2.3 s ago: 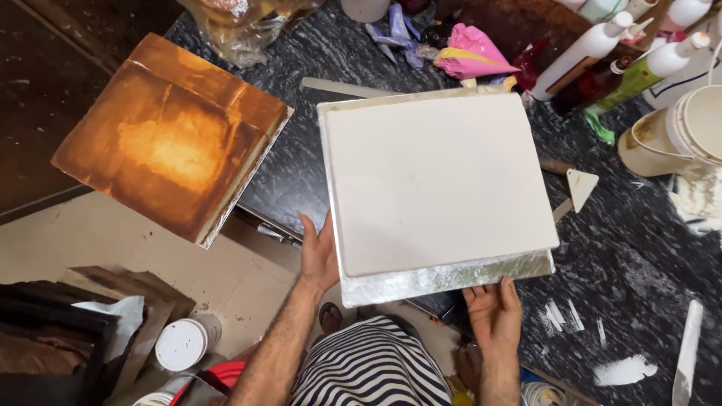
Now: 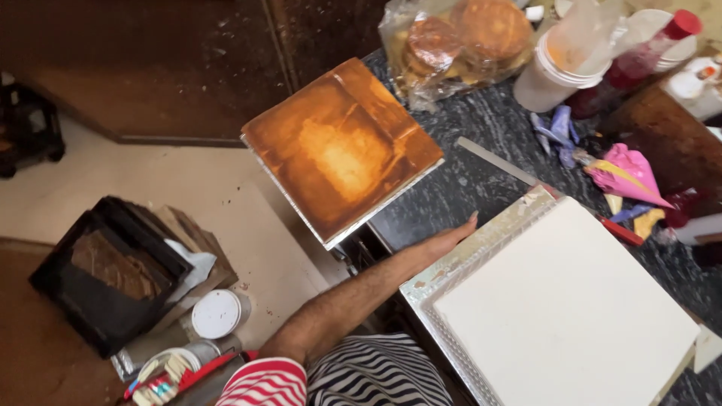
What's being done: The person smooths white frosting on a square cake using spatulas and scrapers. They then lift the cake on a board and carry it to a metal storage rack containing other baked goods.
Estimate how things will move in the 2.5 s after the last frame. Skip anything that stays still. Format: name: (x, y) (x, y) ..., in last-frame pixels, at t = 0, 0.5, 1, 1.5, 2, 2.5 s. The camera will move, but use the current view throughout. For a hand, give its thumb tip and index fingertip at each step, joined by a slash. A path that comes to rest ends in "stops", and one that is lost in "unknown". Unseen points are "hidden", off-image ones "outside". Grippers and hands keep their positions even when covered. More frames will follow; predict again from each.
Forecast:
white frosted cake on foil board: (558, 316) (515, 235) (243, 113) (84, 86) outside outside
left hand: (474, 219)/(489, 241) (437, 198)/(459, 199) (155, 159)/(170, 137) outside outside outside

